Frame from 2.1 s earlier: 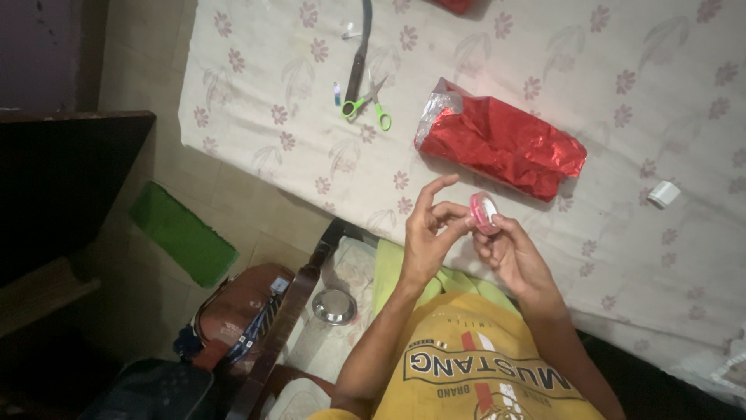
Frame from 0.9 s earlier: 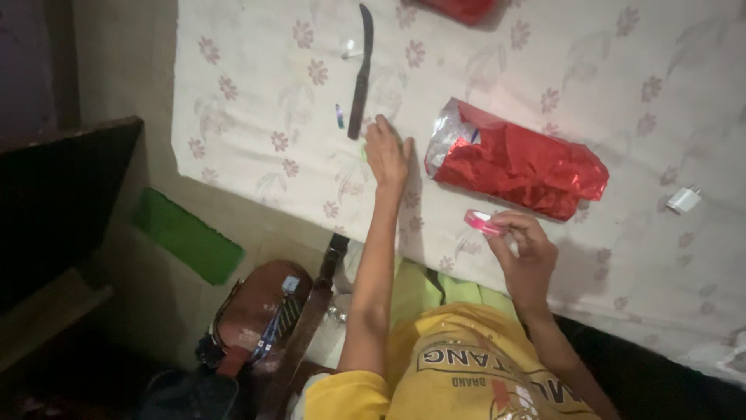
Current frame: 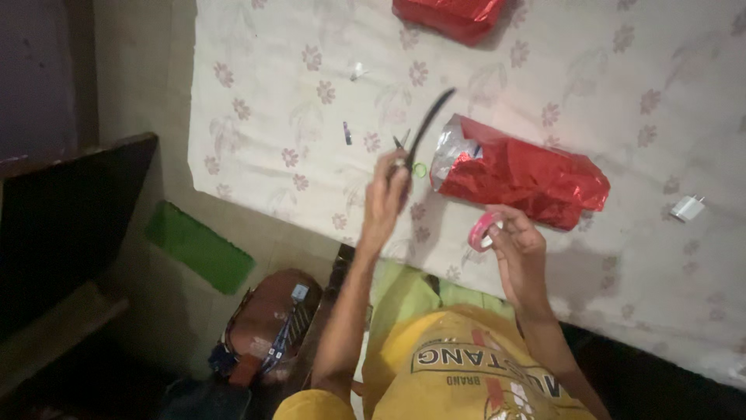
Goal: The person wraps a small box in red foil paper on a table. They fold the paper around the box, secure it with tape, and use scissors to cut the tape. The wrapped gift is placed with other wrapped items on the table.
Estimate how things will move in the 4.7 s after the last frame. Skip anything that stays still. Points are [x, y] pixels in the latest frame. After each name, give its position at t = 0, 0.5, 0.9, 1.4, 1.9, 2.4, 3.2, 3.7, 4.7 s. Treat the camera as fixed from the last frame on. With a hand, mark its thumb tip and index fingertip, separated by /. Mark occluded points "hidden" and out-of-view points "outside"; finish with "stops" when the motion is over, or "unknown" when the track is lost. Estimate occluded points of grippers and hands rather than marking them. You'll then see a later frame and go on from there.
pink tape roll: [485, 231] [466, 253] [464, 262] [463, 252] [467, 263] [466, 260] [477, 269] stops
black curved knife: [416, 142] [449, 258] [440, 265] [445, 276] [443, 266] [436, 261] [445, 269] [454, 272] [457, 275]
left hand: [400, 172]/[405, 158] [458, 284]/[440, 257] [454, 286]/[434, 266] [457, 280]/[429, 275] [457, 283]/[435, 272] [456, 284]/[430, 272] [471, 296]/[437, 280] [474, 290]/[446, 279] [456, 278]/[450, 280]
right hand: [492, 228]/[492, 209] [477, 253]/[476, 228] [472, 253]/[467, 233] [471, 253]/[468, 231] [475, 252]/[471, 232] [471, 251]/[469, 230] [482, 259]/[482, 239] [486, 260]/[488, 240] [490, 262]/[489, 243]

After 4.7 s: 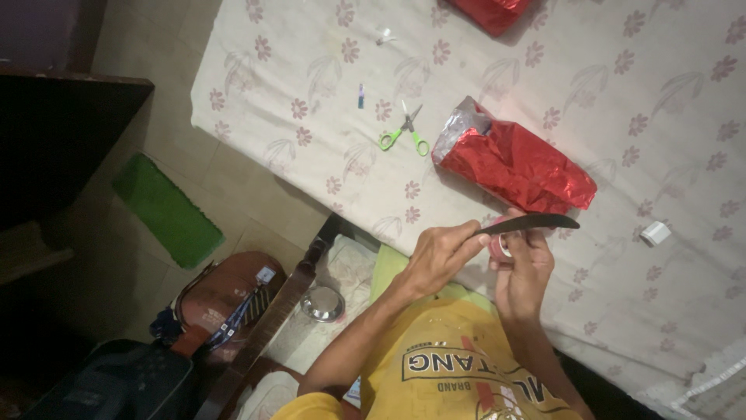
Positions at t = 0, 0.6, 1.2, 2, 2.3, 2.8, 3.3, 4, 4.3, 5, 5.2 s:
pink tape roll: [502, 241] [496, 226] [480, 217] [497, 245] [491, 256] [486, 264] [493, 258] [486, 249] [485, 249] [493, 255] [492, 259]
black curved knife: [495, 229] [492, 235] [476, 223] [445, 192] [458, 199] [436, 186] [374, 157] [365, 130] stops
green-handled scissors: [407, 129] [407, 129] [407, 129] [407, 129] [407, 129] [407, 129] [407, 129] [409, 128] [395, 141] [441, 221] [451, 225]
left hand: [485, 238]/[474, 243] [475, 245]/[473, 255] [459, 238]/[456, 262] [433, 202]/[430, 229] [444, 209]/[439, 235] [428, 187]/[429, 194] [381, 166]/[372, 159] [424, 152]/[402, 132] [410, 157]/[381, 139] [437, 260]/[434, 222] [448, 260]/[444, 219]
right hand: [513, 231]/[512, 214] [505, 227]/[506, 209] [491, 221]/[492, 211] [505, 224]/[494, 218] [467, 237]/[463, 222] [481, 228]/[471, 219] [487, 225]/[478, 213] [483, 213]/[470, 206] [483, 216]/[473, 208] [489, 222]/[477, 215] [487, 225]/[477, 220]

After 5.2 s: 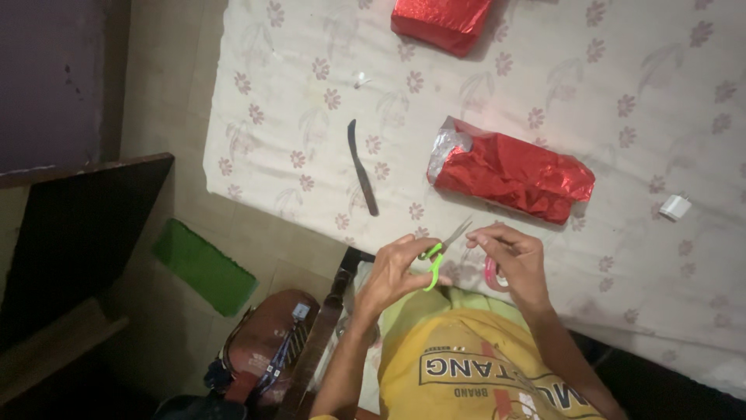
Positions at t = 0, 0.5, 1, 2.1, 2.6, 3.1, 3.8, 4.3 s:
pink tape roll: [495, 273] [511, 269] [547, 260] [545, 256] [567, 253] [588, 257] hidden hidden
green-handled scissors: [439, 250] [446, 243] [439, 246] [454, 234] [369, 156] [387, 155] stops
left hand: [447, 283]/[438, 243] [447, 268]/[443, 235] [444, 259]/[444, 222] [428, 246]/[441, 229] [378, 179]/[376, 146] [504, 217]/[507, 205] [501, 179]/[503, 173] [484, 175]/[485, 176]
right hand: [484, 240]/[474, 237] [489, 237]/[479, 233] [545, 211]/[495, 200] [554, 216]/[494, 202] [567, 206]/[519, 198] [556, 230]/[491, 218] [495, 201]/[505, 173] [486, 206]/[492, 181]

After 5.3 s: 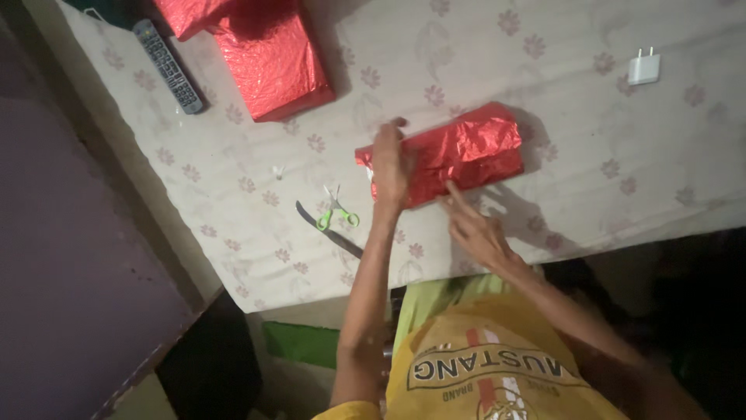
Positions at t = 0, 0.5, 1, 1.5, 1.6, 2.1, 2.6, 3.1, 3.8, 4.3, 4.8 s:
pink tape roll: hidden [562, 186] [707, 44] stops
box partly wrapped in red foil: [443, 155] [429, 157] [460, 155] [466, 147] [463, 147] [457, 143] stops
left hand: [418, 148]/[401, 120] [463, 184]/[450, 110] [463, 208]/[418, 159] [446, 170]/[427, 140] [447, 166]/[426, 140] [442, 156]/[440, 149] [445, 158]/[445, 144] [445, 155]/[450, 136] [449, 163]/[455, 147] [456, 147]/[457, 136] [456, 164]/[451, 141]
right hand: [456, 228]/[446, 202] [492, 196]/[498, 179] [471, 186]/[500, 139] [482, 163]/[510, 132] [478, 161]/[511, 128] [466, 163]/[499, 141] [482, 170]/[494, 145] [481, 161]/[501, 146] [474, 163]/[498, 146] [480, 167]/[484, 154] [461, 177]/[464, 160]

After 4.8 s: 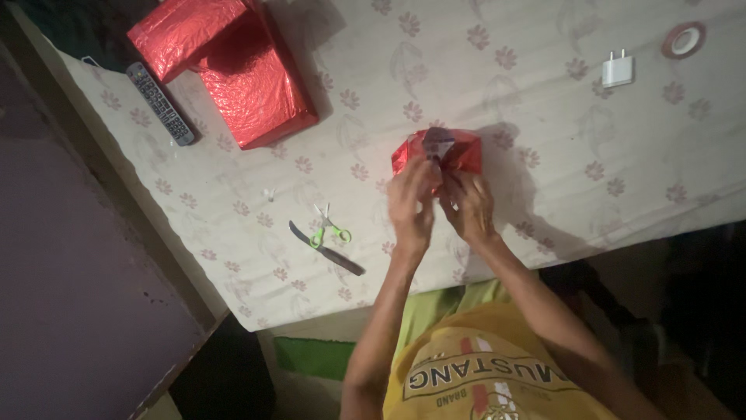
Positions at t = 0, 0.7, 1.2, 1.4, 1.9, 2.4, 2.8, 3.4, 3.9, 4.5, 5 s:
box partly wrapped in red foil: [438, 162] [433, 164] [436, 164] [441, 167] [437, 162] [433, 166] [434, 167] [438, 164] [425, 173] [419, 173] [417, 170]
long flat red foil gift: [186, 31] [186, 31] [186, 31] [186, 31] [186, 31] [186, 31] [186, 31] [186, 31] [186, 31] [342, 96] [389, 102]
left hand: [433, 186]/[426, 165] [440, 169]/[436, 169] [429, 173]/[430, 156] [434, 164]/[438, 132] [445, 198]/[447, 186] [435, 197]/[438, 184] [432, 202]/[440, 187] [428, 215]/[437, 185] [269, 101]/[249, 66] [313, 130]/[319, 91] [396, 134]/[370, 83]
right hand: [445, 194]/[446, 178] [445, 202]/[444, 189] [459, 206]/[450, 184] [460, 208]/[452, 186] [457, 217]/[450, 193] [462, 193]/[456, 176] [460, 194]/[453, 182] [456, 202]/[455, 182] [447, 207]/[445, 188] [446, 205]/[441, 187] [442, 204]/[434, 183]

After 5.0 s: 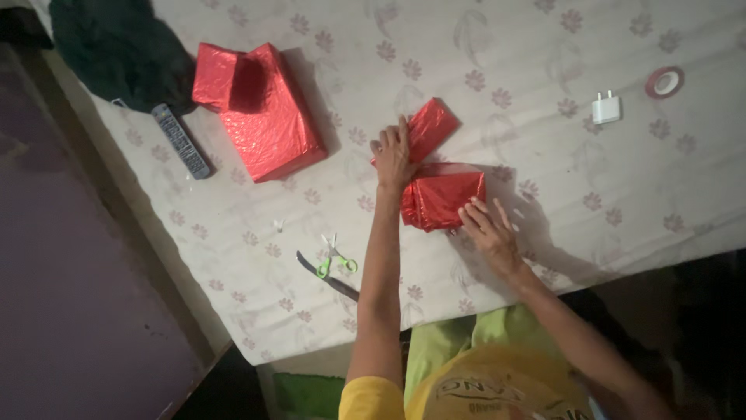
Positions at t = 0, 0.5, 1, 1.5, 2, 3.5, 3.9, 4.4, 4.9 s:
pink tape roll: [664, 83] [664, 83] [664, 83] [660, 70] [563, 195] [310, 382] [302, 384] [334, 358] [312, 370]
box partly wrapped in red foil: [444, 198] [447, 217] [441, 220] stops
long flat red foil gift: [417, 136] [447, 188] [441, 184] [437, 188] [439, 192] [414, 256] stops
left hand: [422, 166]/[399, 120] [439, 220]/[435, 166] [453, 224]/[441, 171] [444, 222]/[435, 173] [456, 223]/[441, 167] [385, 303]/[392, 294] [380, 305]/[389, 300] [403, 295]/[407, 295] [363, 289]/[343, 291]
right hand: [470, 231]/[463, 210] [465, 229]/[460, 212] [599, 151]/[619, 130] [612, 107]/[619, 100] [534, 204]/[537, 184] [399, 324]/[393, 310] [396, 317]/[390, 313] [411, 289]/[407, 292] [398, 310]/[395, 300]

